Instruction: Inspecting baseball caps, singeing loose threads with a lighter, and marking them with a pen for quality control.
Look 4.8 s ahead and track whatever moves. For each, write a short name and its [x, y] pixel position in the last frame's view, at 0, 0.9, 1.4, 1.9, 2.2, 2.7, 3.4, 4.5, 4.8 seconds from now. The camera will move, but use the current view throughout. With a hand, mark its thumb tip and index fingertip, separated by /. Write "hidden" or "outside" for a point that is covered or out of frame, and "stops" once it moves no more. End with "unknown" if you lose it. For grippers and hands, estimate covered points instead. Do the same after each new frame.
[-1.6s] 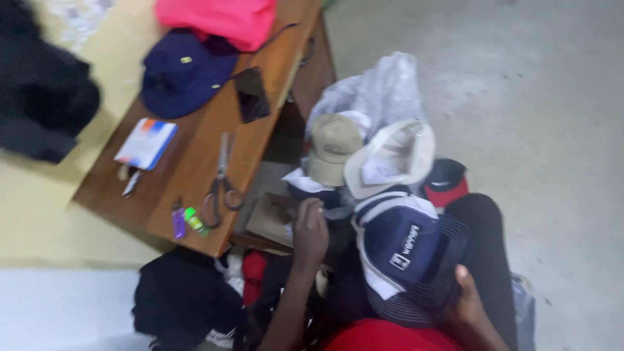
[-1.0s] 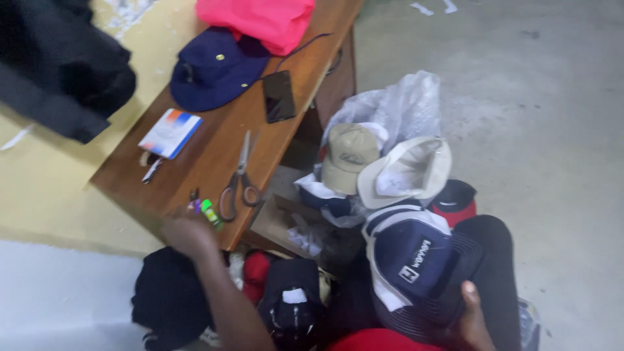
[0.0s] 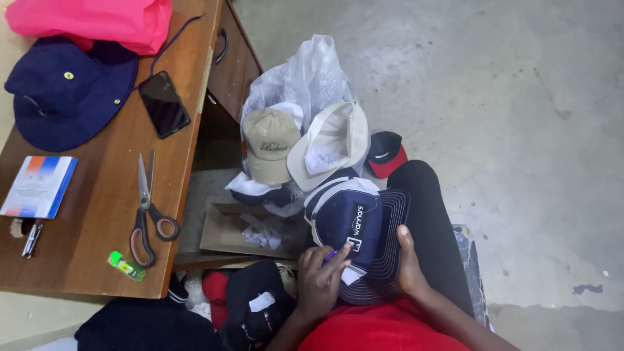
purple thread snips: [333, 254] [334, 254] [346, 258] [338, 258] [341, 260] [334, 250] [323, 237] [329, 232] [332, 233]
left hand: [345, 263]/[349, 244] [347, 261]/[351, 240] [352, 263]/[351, 242] [351, 262]/[351, 244] [353, 264]/[351, 244] [350, 261]/[351, 242] [332, 254]/[346, 235] [336, 245]/[350, 236] [332, 248]/[351, 238]

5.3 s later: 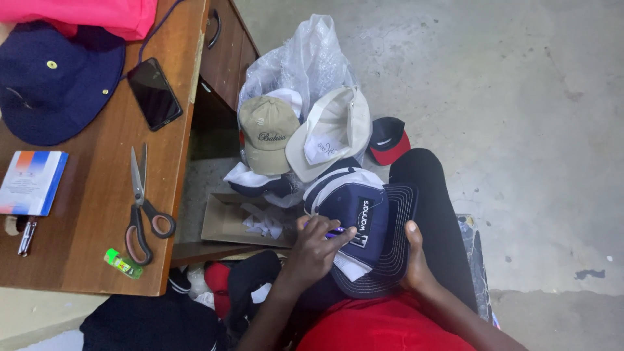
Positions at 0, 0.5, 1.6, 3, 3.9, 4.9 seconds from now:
purple thread snips: [334, 232] [331, 234] [339, 234] [345, 255] [346, 253] [324, 235]
left hand: [339, 243]/[354, 231] [344, 243]/[352, 229] [342, 245]/[359, 234] [351, 256]/[345, 237] [348, 254]/[344, 236] [340, 251]/[343, 231]
right hand: [413, 225]/[385, 208] [411, 229]/[385, 220] [411, 225]/[388, 214] [397, 234]/[378, 219] [398, 236]/[379, 219] [392, 256]/[379, 224]

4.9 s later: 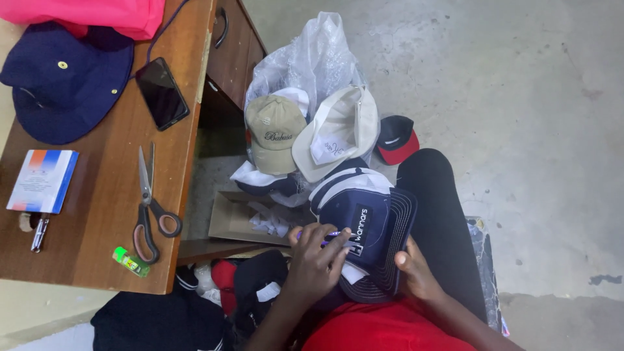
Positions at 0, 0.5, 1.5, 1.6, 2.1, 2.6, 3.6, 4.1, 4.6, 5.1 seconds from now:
right hand: [399, 257]/[385, 225] [398, 256]/[385, 224] [397, 256]/[389, 221] [398, 256]/[386, 222] [397, 260]/[387, 225] [398, 260]/[390, 224] [394, 306]/[379, 246] [389, 310]/[379, 240] [389, 308]/[373, 243] [391, 308]/[378, 238]

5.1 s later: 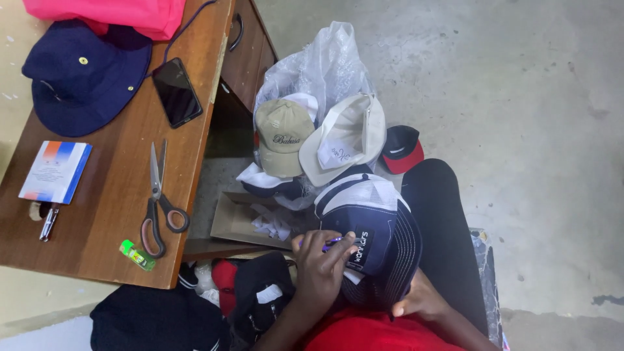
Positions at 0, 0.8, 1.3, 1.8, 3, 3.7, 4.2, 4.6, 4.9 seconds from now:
right hand: [395, 315]/[383, 244] [398, 318]/[379, 248] [397, 322]/[382, 246] [399, 321]/[383, 254] [416, 278]/[391, 239] [410, 289]/[397, 244] [408, 293]/[401, 240] [412, 292]/[402, 246] [415, 290]/[398, 242]

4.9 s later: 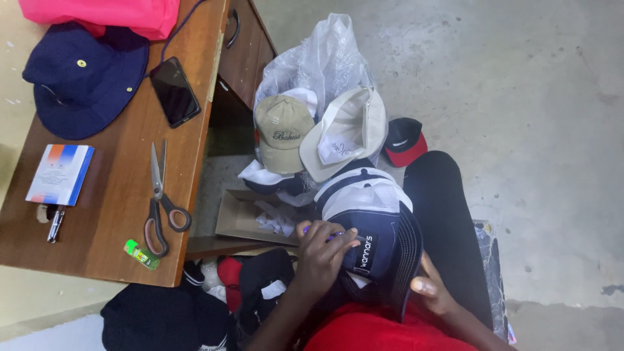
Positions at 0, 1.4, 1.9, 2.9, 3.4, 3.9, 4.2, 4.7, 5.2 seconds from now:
navy and white mesh cap: [373, 244] [379, 240] [381, 240] [378, 224] [376, 227] [276, 248] [231, 314] [253, 303] [253, 303]
purple thread snips: [333, 235] [332, 259] [349, 281] [360, 289] [324, 268] [319, 268] [328, 258] [343, 240] [339, 238]
left hand: [355, 244]/[357, 232] [351, 257]/[361, 241] [377, 276]/[383, 273] [387, 295]/[390, 259] [339, 259]/[351, 251] [307, 270]/[303, 243] [274, 289]/[274, 292] [356, 244]/[340, 207] [353, 249]/[359, 231]
right hand: [414, 284]/[397, 237] [440, 242]/[410, 234] [444, 239]/[412, 220] [411, 269]/[390, 242] [400, 278]/[394, 241] [372, 269]/[363, 251] [396, 246]/[393, 242] [369, 263]/[376, 214] [380, 245]/[380, 246]

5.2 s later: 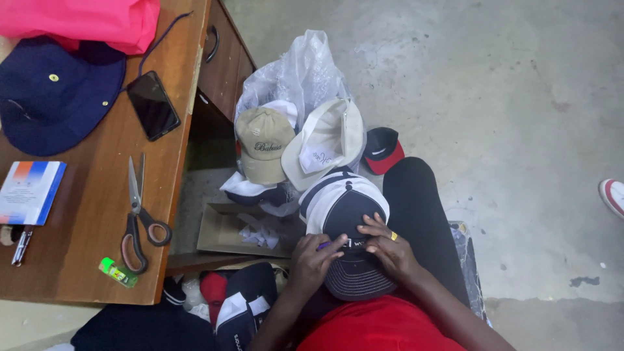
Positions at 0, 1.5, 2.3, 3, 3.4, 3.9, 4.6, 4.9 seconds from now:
purple thread snips: [326, 245] [337, 282] [369, 284] [337, 254] [346, 271] [346, 268] [327, 248] [326, 247]
black and white mesh cap: [351, 240] [357, 228] [354, 229] [356, 235] [362, 237] stops
left hand: [340, 256]/[345, 237] [352, 281]/[358, 262] [391, 287]/[391, 257] [341, 261]/[342, 232] [351, 275]/[346, 253] [351, 269]/[345, 249] [331, 263]/[343, 241] [332, 262]/[343, 241]
right hand: [366, 250]/[366, 252] [410, 223]/[404, 220] [406, 261]/[376, 240] [396, 250]/[384, 235] [413, 237]/[384, 230] stops

